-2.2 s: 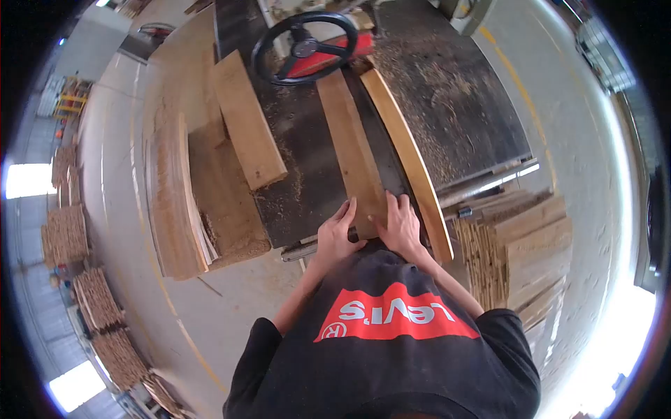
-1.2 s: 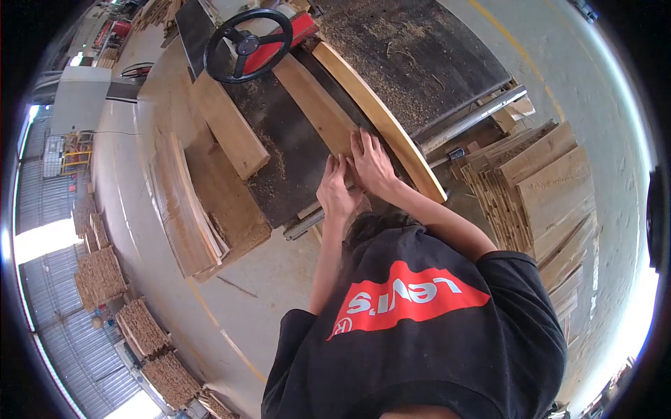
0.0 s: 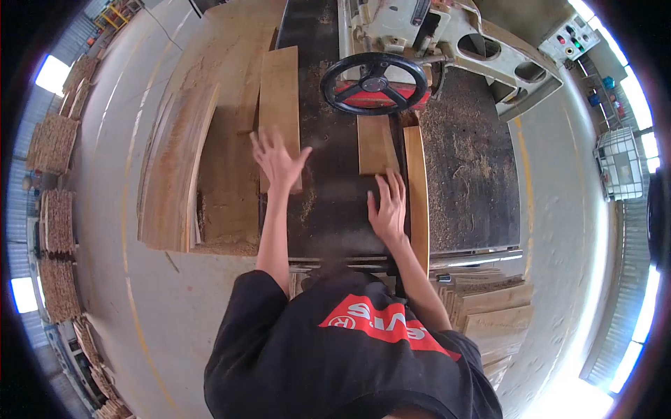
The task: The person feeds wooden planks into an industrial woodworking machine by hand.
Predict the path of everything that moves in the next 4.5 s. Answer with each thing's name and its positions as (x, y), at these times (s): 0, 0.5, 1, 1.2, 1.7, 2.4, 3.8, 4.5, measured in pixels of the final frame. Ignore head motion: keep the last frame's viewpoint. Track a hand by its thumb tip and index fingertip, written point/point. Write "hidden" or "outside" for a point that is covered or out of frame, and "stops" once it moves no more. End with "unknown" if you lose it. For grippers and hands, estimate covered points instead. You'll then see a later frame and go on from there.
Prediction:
medium-width light wooden plank: (280, 110) (294, 138) (312, 210) (319, 222) (357, 224) (384, 221) (377, 145) (375, 124)
left hand: (310, 151)/(278, 128) (310, 181)/(291, 175) (291, 241)/(336, 226) (301, 250)/(343, 235) (359, 261)/(361, 253) (367, 250)/(374, 244) (325, 133)/(332, 133) (258, 128)/(243, 120)
right hand: (373, 193)/(380, 176) (368, 255)/(380, 238) (357, 302)/(373, 268) (354, 315)/(370, 283) (374, 307)/(377, 297) (380, 294)/(370, 289) (386, 182)/(375, 193) (379, 193)/(370, 190)

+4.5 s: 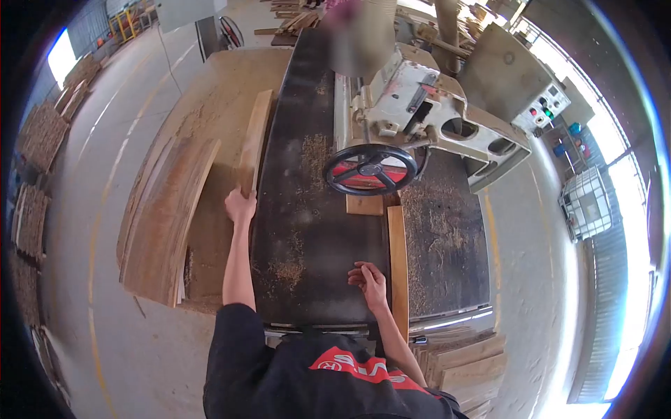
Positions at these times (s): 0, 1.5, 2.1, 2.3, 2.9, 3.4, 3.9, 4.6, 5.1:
narrow wooden plank: (255, 141) (356, 286) (381, 262) (377, 250) (371, 221) (374, 212) hidden hidden hidden
narrow wooden plank: hidden (284, 143) (284, 143) (284, 143) (287, 131) (306, 250) (354, 288) (378, 274) (371, 243)
left hand: (252, 193)/(238, 182) (365, 326)/(346, 304) (383, 302)/(371, 274) (363, 272)/(362, 247) (261, 172)/(249, 160) (293, 262)/(324, 266) (358, 329)/(356, 318) (385, 331)/(372, 298) (379, 279)/(366, 249)
right hand: (364, 266)/(356, 264) (360, 361)/(350, 366) (371, 329)/(361, 342) (372, 304)/(365, 318) (373, 260)/(364, 271) (325, 340)/(342, 308) (358, 366)/(359, 357) (369, 344)/(359, 357) (373, 292)/(365, 302)

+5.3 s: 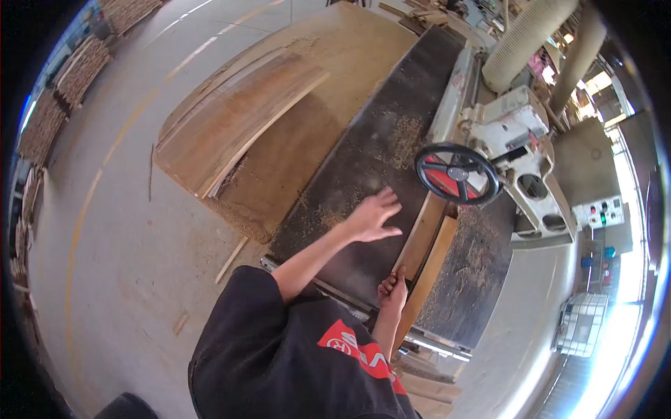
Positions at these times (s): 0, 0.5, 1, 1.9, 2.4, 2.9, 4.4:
narrow wooden plank: (421, 233) (430, 216) (440, 205) hidden hidden hidden hidden
wide wooden board: (239, 120) (239, 120) (258, 124) (256, 204) (256, 219) (334, 248) (413, 244)
left hand: (396, 234)/(397, 206) (209, 117)/(178, 111) (232, 158)/(202, 153) (265, 228)/(296, 224) (281, 241)/(309, 240) (295, 320)/(274, 282) (346, 294)/(353, 255)
right hand: (406, 267)/(394, 274) (420, 233)/(408, 236) (276, 189)/(289, 177) (269, 302)/(254, 273) (285, 317)/(292, 283) (337, 329)/(341, 328) (382, 307)/(367, 312)

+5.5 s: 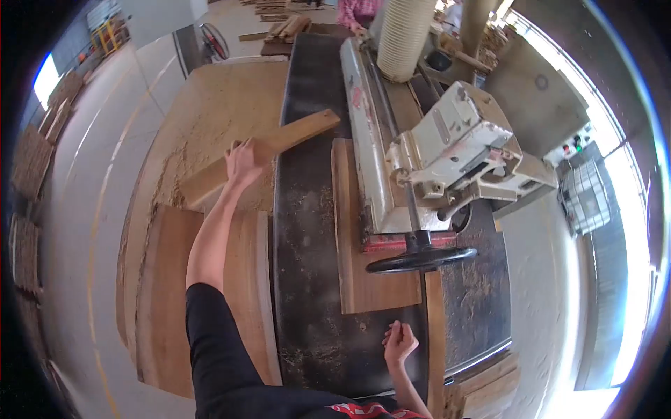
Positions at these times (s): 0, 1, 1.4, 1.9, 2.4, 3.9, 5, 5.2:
narrow wooden plank with a knot: (262, 150) (386, 411) (437, 405) (437, 369) (435, 338) hidden hidden hidden
wide pale-edged wooden board: (248, 288) (248, 288) (248, 288) (248, 288) (248, 288) (236, 315) (317, 416) (329, 401)
left hand: (267, 159)/(257, 146) (346, 368)/(370, 356) (430, 402)/(413, 389) (417, 383)/(408, 362) (424, 345)/(409, 316) (210, 348)/(209, 348) (351, 412)/(363, 412) outside/(346, 412)
right hand: (397, 321)/(391, 329) outside/(408, 415) outside (407, 397)/(393, 404) (401, 358)/(394, 364) (385, 359)/(380, 354) outside outside

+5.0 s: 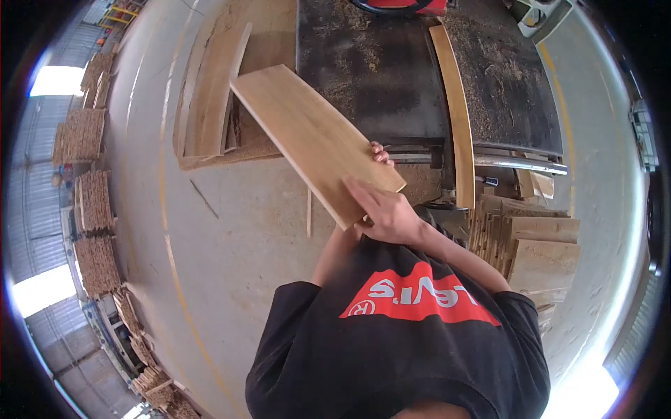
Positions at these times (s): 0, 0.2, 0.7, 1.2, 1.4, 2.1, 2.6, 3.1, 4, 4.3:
wide pale-edged wooden board: (315, 141) (326, 119) (385, 121) (412, 101) (410, 92) (398, 52) (391, 33) (380, 15) hidden hidden
wide brown wooden board: hidden hidden hidden hidden hidden outside outside (301, 29) (398, 91) (418, 88)
left hand: (355, 147)/(368, 146) (338, 160)/(354, 156) (393, 208)/(365, 162) (403, 187)/(388, 133) (400, 172)/(386, 118) (384, 104)/(358, 57) (312, 25)/(276, 23) (334, 55)/(294, 53) (383, 132)/(372, 127) (400, 123)/(391, 120)
right hand: (362, 222)/(350, 179) (380, 200)/(389, 148) (418, 201)/(418, 190) (434, 179)/(418, 192) (429, 163)/(415, 174) (422, 92)/(413, 102) (417, 58)/(410, 67) (380, 76)/(388, 71) (420, 178)/(418, 175) (425, 179)/(418, 174)

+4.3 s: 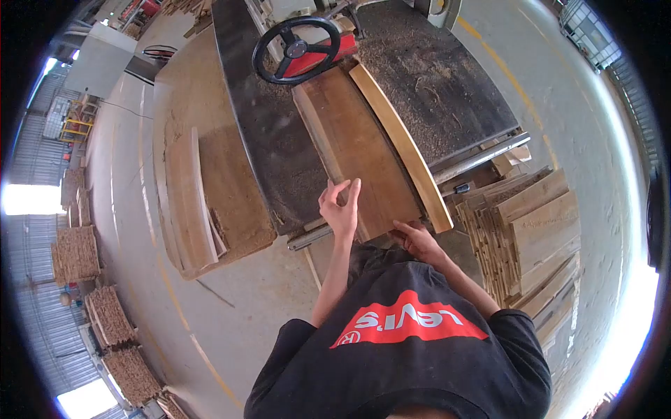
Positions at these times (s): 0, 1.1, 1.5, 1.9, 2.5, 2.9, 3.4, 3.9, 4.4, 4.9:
wide brown wooden board: (354, 152) (311, 97) (300, 90) (281, 88) hidden hidden hidden hidden hidden hidden
wide bark-edged wooden board: (189, 199) (189, 199) (189, 199) (189, 201) (196, 198) (235, 237) (244, 249) (278, 207) (346, 171) (345, 138)
left hand: (355, 184)/(347, 183) (278, 116)/(272, 117) (184, 197)/(167, 215) (181, 217)/(175, 236) (205, 241)/(222, 228) (257, 226)/(266, 209) (266, 225)/(270, 211) (297, 246)/(305, 233) (349, 217)/(337, 222) (347, 162)/(330, 168)
right hand: (398, 220)/(391, 217) (358, 126)/(360, 134) (337, 104)/(333, 115) (226, 218)/(236, 219) (234, 234)/(241, 220) (273, 299)/(262, 293) (291, 281)/(260, 261) (359, 252)/(360, 236) (404, 240)/(398, 241) (391, 197)/(385, 216)

